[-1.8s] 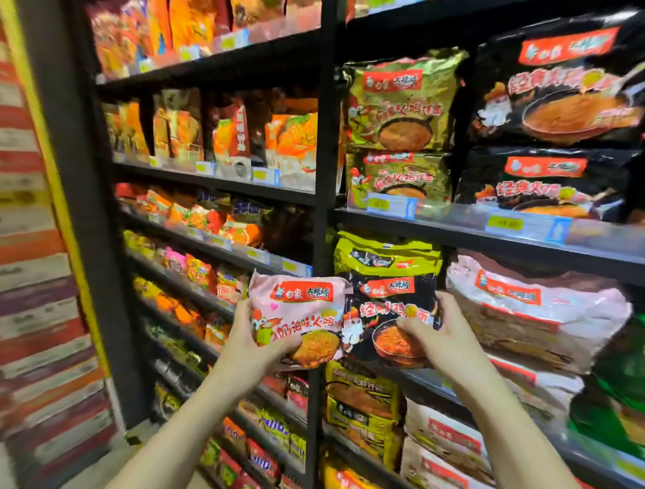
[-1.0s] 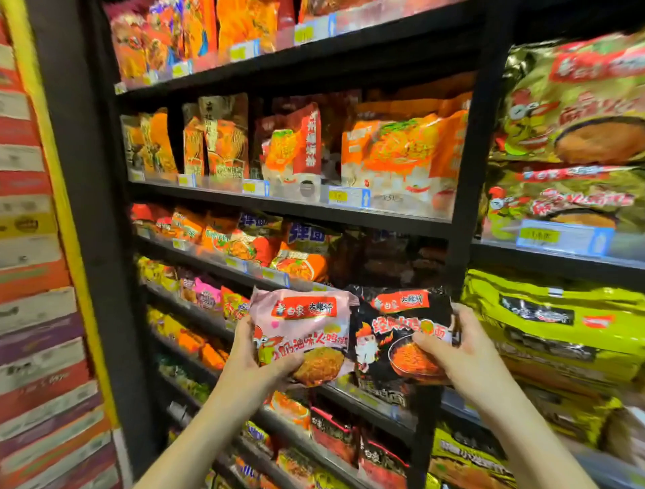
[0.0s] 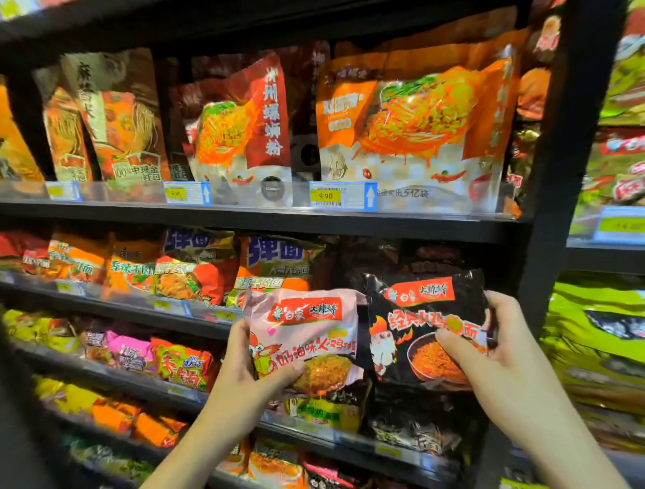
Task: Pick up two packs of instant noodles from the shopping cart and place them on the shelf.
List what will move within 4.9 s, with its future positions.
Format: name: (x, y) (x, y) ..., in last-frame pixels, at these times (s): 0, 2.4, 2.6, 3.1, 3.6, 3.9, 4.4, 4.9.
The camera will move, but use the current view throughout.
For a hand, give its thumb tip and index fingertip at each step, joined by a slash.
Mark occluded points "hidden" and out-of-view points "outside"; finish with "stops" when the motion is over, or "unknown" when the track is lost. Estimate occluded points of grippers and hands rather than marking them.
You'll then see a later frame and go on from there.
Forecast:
pink instant noodle pack: (305, 341) (364, 288) (359, 281) stops
black instant noodle pack: (427, 330) (422, 315) (420, 311) (407, 289) (437, 294) (434, 290) stops
left hand: (303, 366)/(277, 325) (346, 293)/(341, 292) (362, 317)/(367, 279) (381, 299)/(362, 279) (400, 299)/(389, 307) (401, 294)/(386, 295) (415, 283)/(395, 270) (364, 338)/(366, 269)
right hand: (438, 332)/(461, 297) (434, 321)/(465, 289) (432, 321)/(457, 287) (412, 287)/(458, 253) (414, 312)/(466, 259) (416, 319)/(454, 268) (412, 325)/(445, 273) (394, 327)/(428, 271)

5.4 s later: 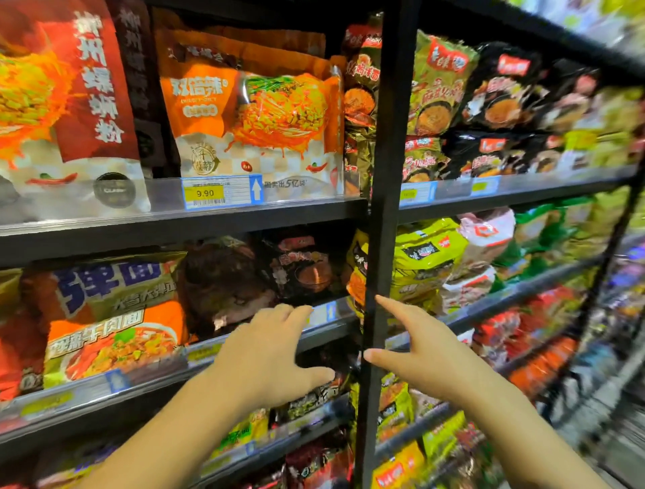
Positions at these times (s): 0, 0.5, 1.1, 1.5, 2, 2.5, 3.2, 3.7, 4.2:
left hand: (337, 365)/(315, 295) (495, 369)/(463, 298) outside/(621, 309) outside outside outside outside outside outside
right hand: (364, 349)/(375, 286) (523, 354)/(534, 297) outside outside outside outside outside outside outside

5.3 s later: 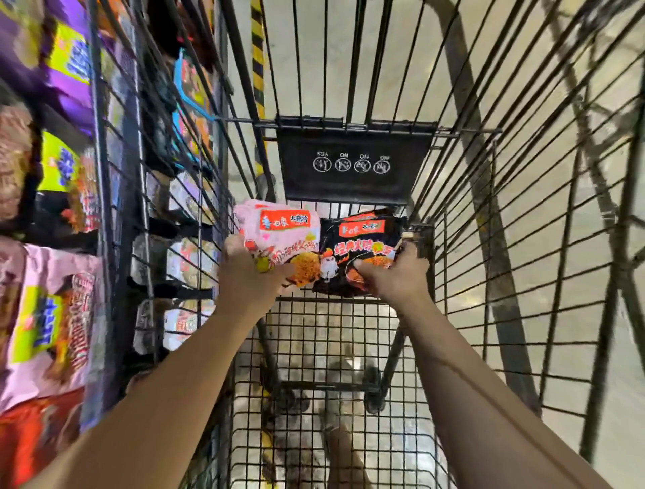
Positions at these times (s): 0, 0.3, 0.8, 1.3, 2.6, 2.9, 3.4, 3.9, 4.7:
pink instant noodle pack: (281, 243) (284, 245) (221, 146) hidden hidden hidden hidden hidden hidden
black instant noodle pack: (361, 252) (385, 240) hidden hidden hidden hidden hidden hidden hidden
right hand: (340, 258)/(387, 250) (390, 258)/(418, 237) unknown

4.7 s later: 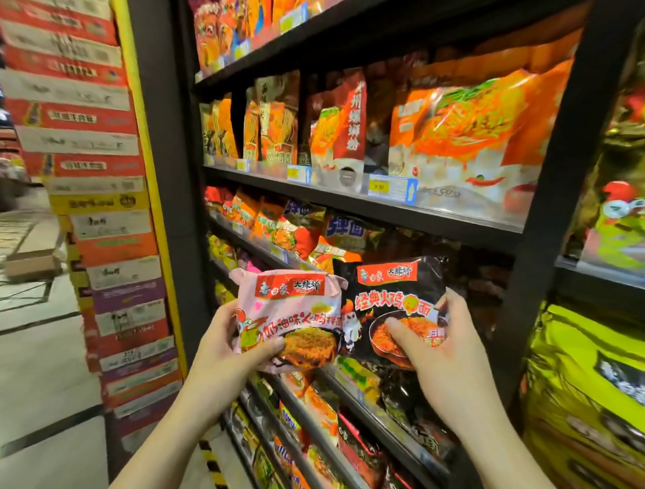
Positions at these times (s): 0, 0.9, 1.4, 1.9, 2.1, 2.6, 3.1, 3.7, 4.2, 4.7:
pink instant noodle pack: (289, 318) (370, 265) (348, 257) (356, 264) (366, 267) (408, 271) (418, 289) (429, 280) (414, 275) (415, 273)
black instant noodle pack: (391, 312) (462, 296) (489, 304) (483, 308) (480, 312) stops
left hand: (283, 344)/(260, 304) (340, 273)/(339, 242) (314, 258)/(322, 229) (324, 267)/(328, 237) (336, 269)/(339, 239) (385, 272)/(369, 257) (394, 296)/(380, 277) (391, 283)/(388, 279) (381, 269)/(384, 266) (364, 303)/(385, 269)
right hand: (392, 321)/(423, 287) (452, 297)/(477, 283) (492, 318)/(491, 324) (479, 320)/(495, 317) (451, 299)/(476, 286) (427, 290)/(451, 255) (423, 289)/(443, 254) (420, 291)/(450, 260) (407, 296)/(440, 262) (389, 306)/(440, 274)

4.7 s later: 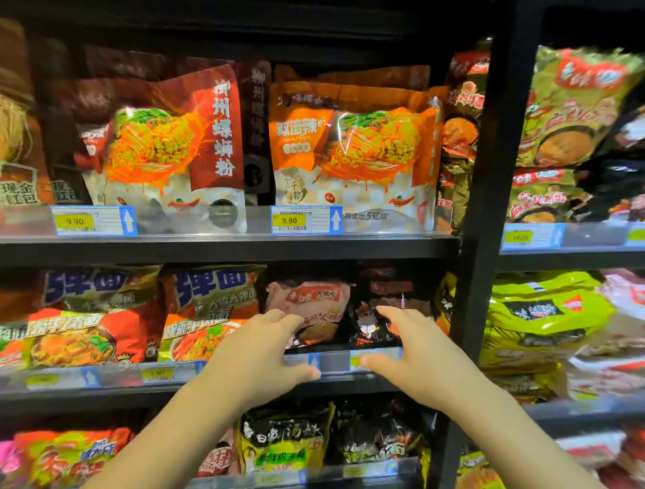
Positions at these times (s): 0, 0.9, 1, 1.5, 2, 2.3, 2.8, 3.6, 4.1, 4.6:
left hand: (323, 366)/(308, 314) (361, 336)/(302, 322) (365, 331)/(306, 319) (448, 439)/(397, 331) outside outside outside outside outside outside
right hand: (359, 351)/(376, 294) (440, 397)/(444, 318) (450, 399)/(455, 317) (502, 422)/(499, 328) outside outside outside outside outside outside

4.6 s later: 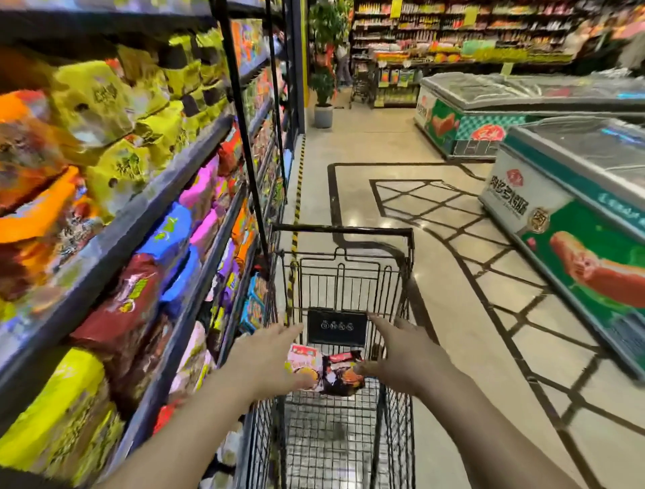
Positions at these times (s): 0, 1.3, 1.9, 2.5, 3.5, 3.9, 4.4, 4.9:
pink instant noodle pack: (304, 366) (303, 363) (304, 368) (309, 359) (308, 290) (298, 266) (257, 354) outside
black instant noodle pack: (343, 372) (341, 368) (342, 370) (343, 368) (382, 293) (427, 261) (419, 281) (293, 457)
left hand: (318, 376)/(302, 316) (310, 375)/(291, 359) (317, 380)/(290, 363) (314, 373)/(300, 358) (317, 312)/(286, 281) (319, 300)/(264, 265) (296, 410)/(196, 375) unknown
right hand: (350, 364)/(370, 307) (336, 372)/(356, 364) (336, 377)/(363, 366) (336, 376)/(354, 365) (372, 309)/(404, 285) (417, 287)/(455, 252) (419, 321)/(448, 249) outside/(354, 335)

